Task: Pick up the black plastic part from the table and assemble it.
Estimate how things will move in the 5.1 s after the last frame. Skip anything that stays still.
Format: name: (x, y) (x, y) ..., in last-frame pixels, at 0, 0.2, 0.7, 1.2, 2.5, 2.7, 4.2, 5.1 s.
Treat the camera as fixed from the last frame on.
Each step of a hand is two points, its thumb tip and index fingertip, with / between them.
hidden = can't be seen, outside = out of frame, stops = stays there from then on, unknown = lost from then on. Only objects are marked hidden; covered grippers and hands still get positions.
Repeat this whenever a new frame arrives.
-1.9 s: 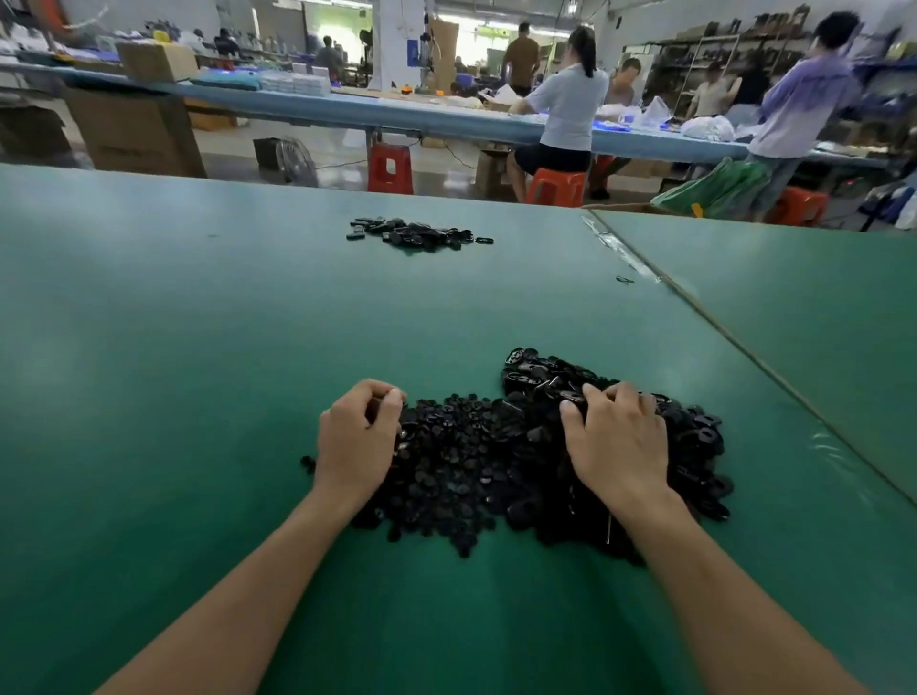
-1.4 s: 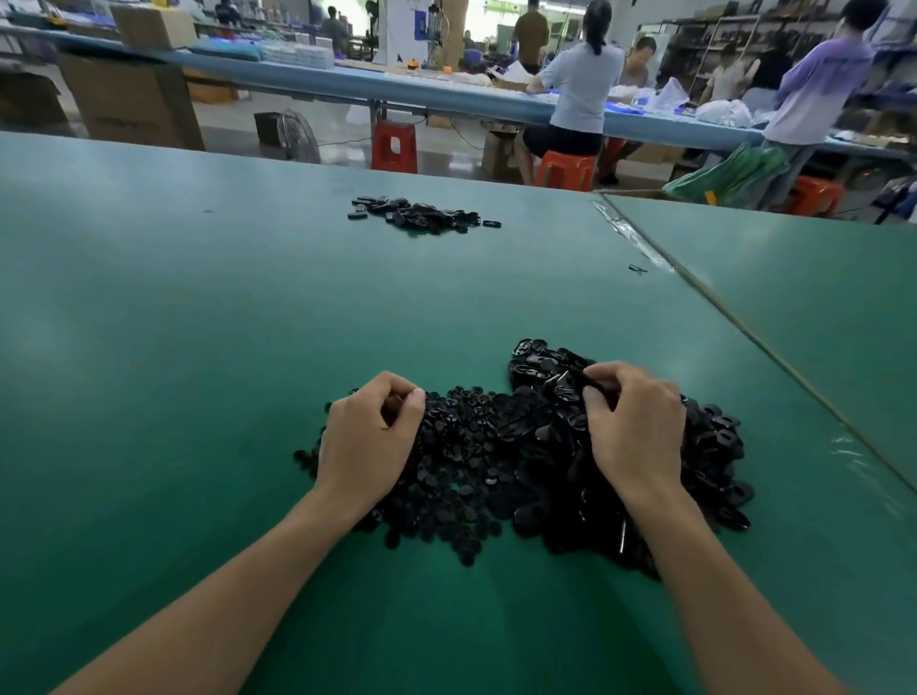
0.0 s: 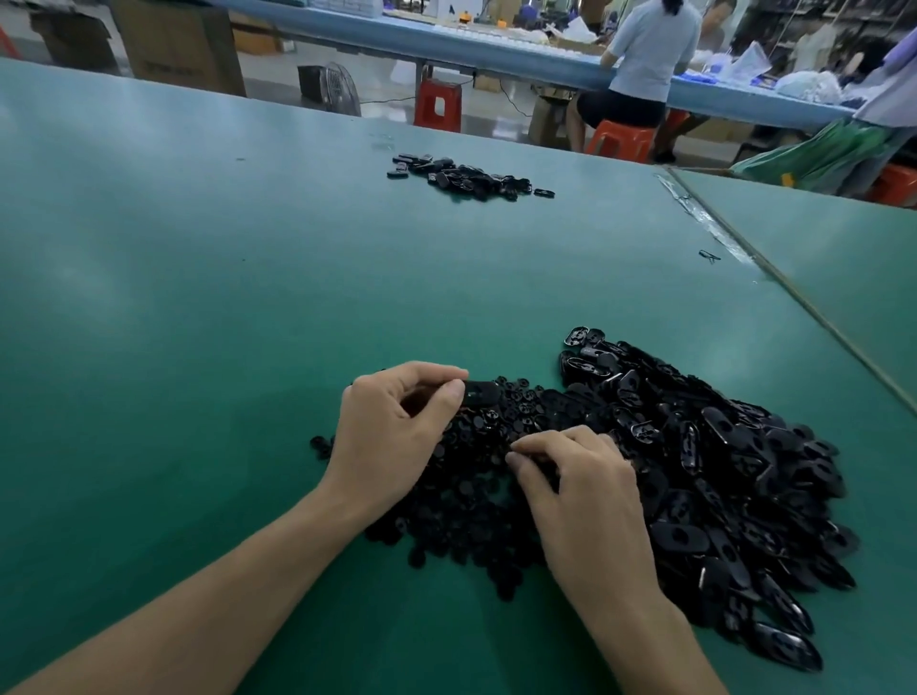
black oval plastic shell: (477, 393) (476, 389) (522, 395) (513, 400) (529, 423) (531, 421) (523, 433) (466, 386)
left hand: (459, 378)/(471, 377) (457, 376)/(470, 375) (496, 399)/(507, 361) (515, 404)/(510, 395) (519, 407)/(526, 397) (520, 414)/(527, 408) (523, 441)/(523, 419) (464, 385)/(457, 374)
right hand: (512, 457)/(511, 450) (513, 441)/(510, 444) (531, 427)/(531, 416) (527, 424)/(528, 406) (528, 430)/(531, 426) (527, 432)/(531, 426) (529, 443)/(534, 444) (555, 406)/(546, 383)

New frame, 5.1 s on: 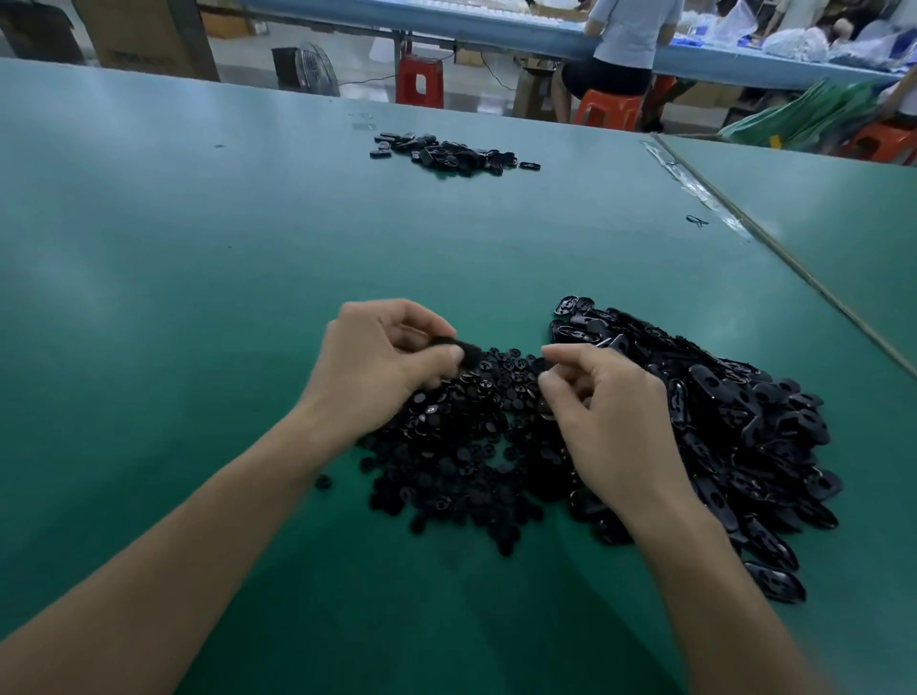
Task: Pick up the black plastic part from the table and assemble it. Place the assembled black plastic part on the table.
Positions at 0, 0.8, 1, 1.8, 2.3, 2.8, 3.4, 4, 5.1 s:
black oval plastic shell: (457, 353) (345, 333) (319, 329) stops
black oval plastic shell: hidden (527, 349) (496, 366) (498, 371) (441, 342) (455, 346) (479, 370) (495, 384) (500, 383)
left hand: (457, 355)/(449, 344) (382, 293)/(378, 308) (476, 344)/(479, 352) (486, 382)/(488, 363) (448, 334)/(450, 305) (447, 345)/(447, 322) (459, 372)/(467, 357) (487, 398)/(497, 374) (495, 399)/(512, 373)
right hand: (546, 370)/(537, 349) (547, 341)/(532, 346) (514, 361)/(499, 360) (505, 382)/(497, 361) (479, 418)/(478, 413) (485, 404)/(485, 415) (506, 390)/(501, 383) (507, 393)/(508, 387) (509, 389)/(509, 392)

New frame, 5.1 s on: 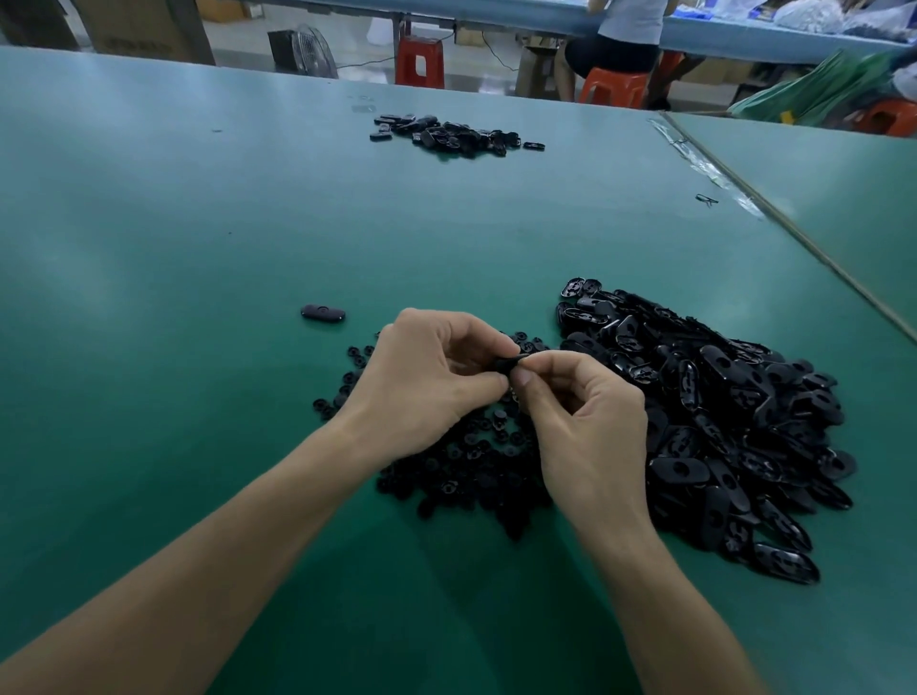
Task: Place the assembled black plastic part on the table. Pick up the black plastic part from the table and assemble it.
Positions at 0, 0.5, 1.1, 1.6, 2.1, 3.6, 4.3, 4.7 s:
black oval plastic shell: (506, 365) (504, 363) (502, 360) (496, 375) (503, 373) (337, 319) (329, 324) (319, 324)
left hand: (501, 382)/(518, 355) (499, 376)/(526, 348) (493, 366)/(499, 338) (495, 389)/(495, 361) (498, 389)/(500, 357) (336, 304)/(332, 299) (344, 320)/(337, 291) (490, 329)/(484, 367)
right hand: (516, 371)/(515, 374) (519, 368)/(511, 360) (510, 372)/(509, 338) (507, 384)/(512, 385) (510, 389)/(519, 383) (592, 356)/(584, 333) (569, 300)/(582, 316) (490, 369)/(490, 353)

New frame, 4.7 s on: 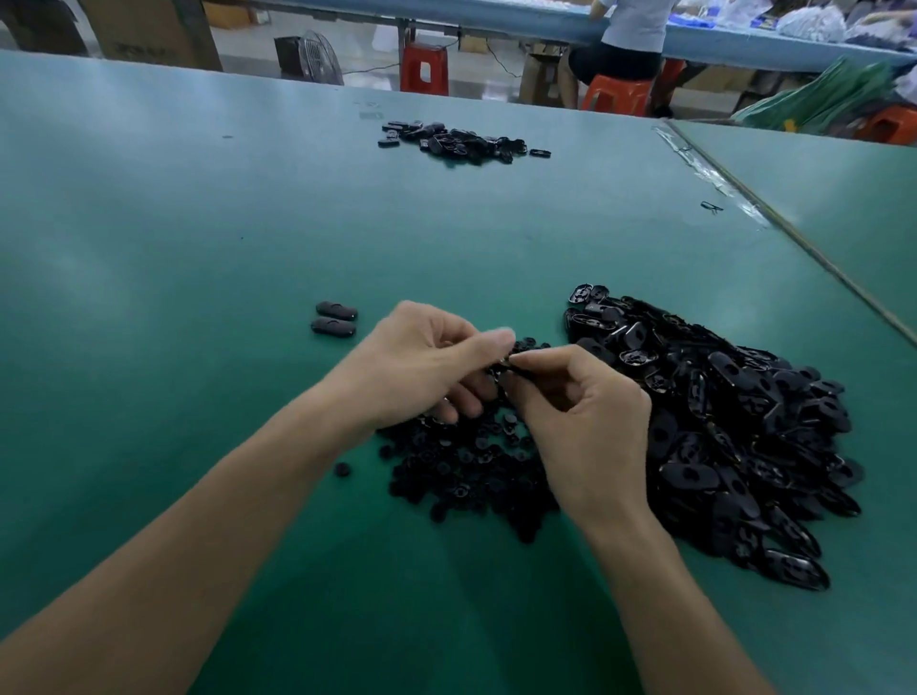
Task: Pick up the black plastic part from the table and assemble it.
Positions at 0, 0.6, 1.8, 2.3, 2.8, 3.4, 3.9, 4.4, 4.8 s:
black oval plastic shell: (502, 364) (508, 369) (481, 359) (497, 375) (503, 377) (510, 373) (510, 368) stops
left hand: (504, 335)/(498, 372) (488, 372)/(502, 357) (463, 363)/(471, 348) (476, 380)/(485, 367) (486, 386)/(496, 370) (502, 389)/(511, 371) (500, 380)/(511, 363) stops
right hand: (503, 375)/(505, 359) (528, 371)/(526, 359) (538, 380)/(512, 385) (525, 378)/(521, 359) (517, 378)/(519, 379) (520, 381)/(523, 379) (518, 378)/(519, 370) (537, 369)/(530, 372) (530, 371)/(525, 385)

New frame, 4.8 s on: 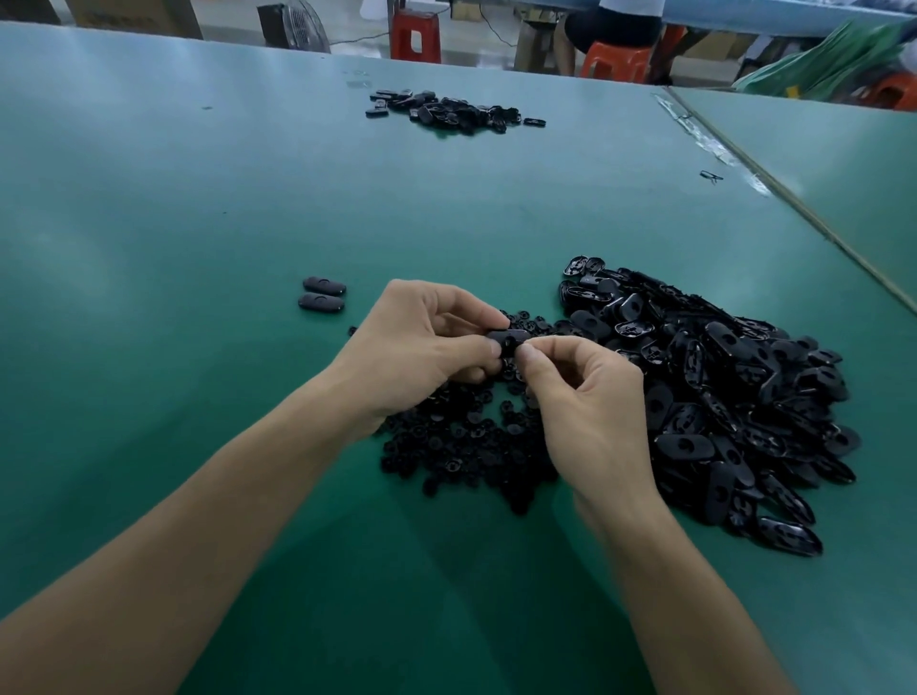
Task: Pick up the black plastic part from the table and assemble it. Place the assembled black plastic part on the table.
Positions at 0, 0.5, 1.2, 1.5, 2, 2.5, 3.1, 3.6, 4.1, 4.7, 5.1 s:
black oval plastic shell: (507, 340) (506, 338) (508, 346) (500, 345) (496, 340) (492, 355) (497, 349) (370, 290) (338, 297) stops
black oval plastic shell: hidden hidden hidden hidden hidden hidden hidden hidden hidden (495, 327) (483, 312)
left hand: (490, 352)/(501, 332) (489, 351)/(499, 332) (495, 362)/(507, 340) (496, 362)/(515, 344) (486, 349)/(494, 339) (492, 365)/(502, 350) (496, 359)/(500, 344) (360, 282)/(362, 272) (334, 284)/(328, 277) (476, 325)/(481, 311) (460, 315)/(465, 303)
right hand: (522, 342)/(516, 357) (526, 340)/(519, 354) (516, 350)/(508, 366) (517, 351)/(509, 348) (509, 354)/(503, 327) (502, 369)/(507, 367) (508, 361)/(515, 363) (593, 331)/(578, 309) (596, 307)/(590, 311) (504, 337)/(505, 323) (511, 346)/(508, 322)

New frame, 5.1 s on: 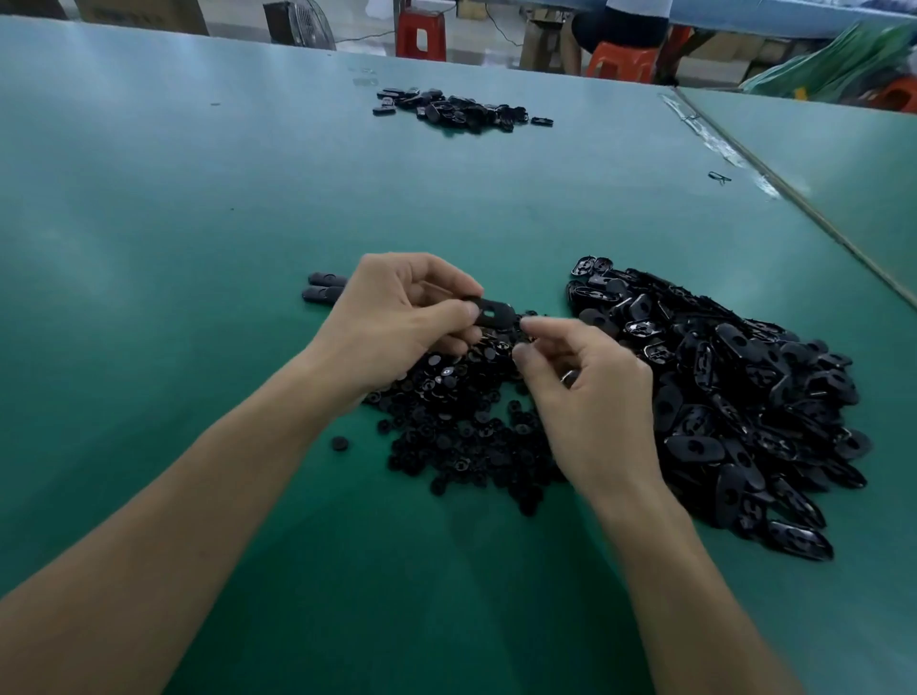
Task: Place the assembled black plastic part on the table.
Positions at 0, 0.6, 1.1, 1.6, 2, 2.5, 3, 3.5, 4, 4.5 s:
black oval plastic shell: (493, 312) (468, 300) (467, 307) (496, 339) (504, 342) (503, 350) (505, 353) (489, 346) (497, 345) (499, 351)
left hand: (470, 315)/(475, 303) (451, 302)/(457, 291) (449, 310)/(454, 299) (479, 343)/(483, 329) (486, 351)/(495, 335) (493, 357)/(502, 341) (496, 371)/(514, 347) (500, 358)/(503, 340) stops
right hand: (521, 347)/(517, 322) (472, 380)/(479, 379) (478, 360)/(477, 366) (526, 336)/(519, 342) (515, 350)/(504, 322) (513, 353)/(512, 348) (512, 364)/(514, 358) (512, 365)/(491, 344) (505, 361)/(509, 343) (515, 359)/(514, 357)

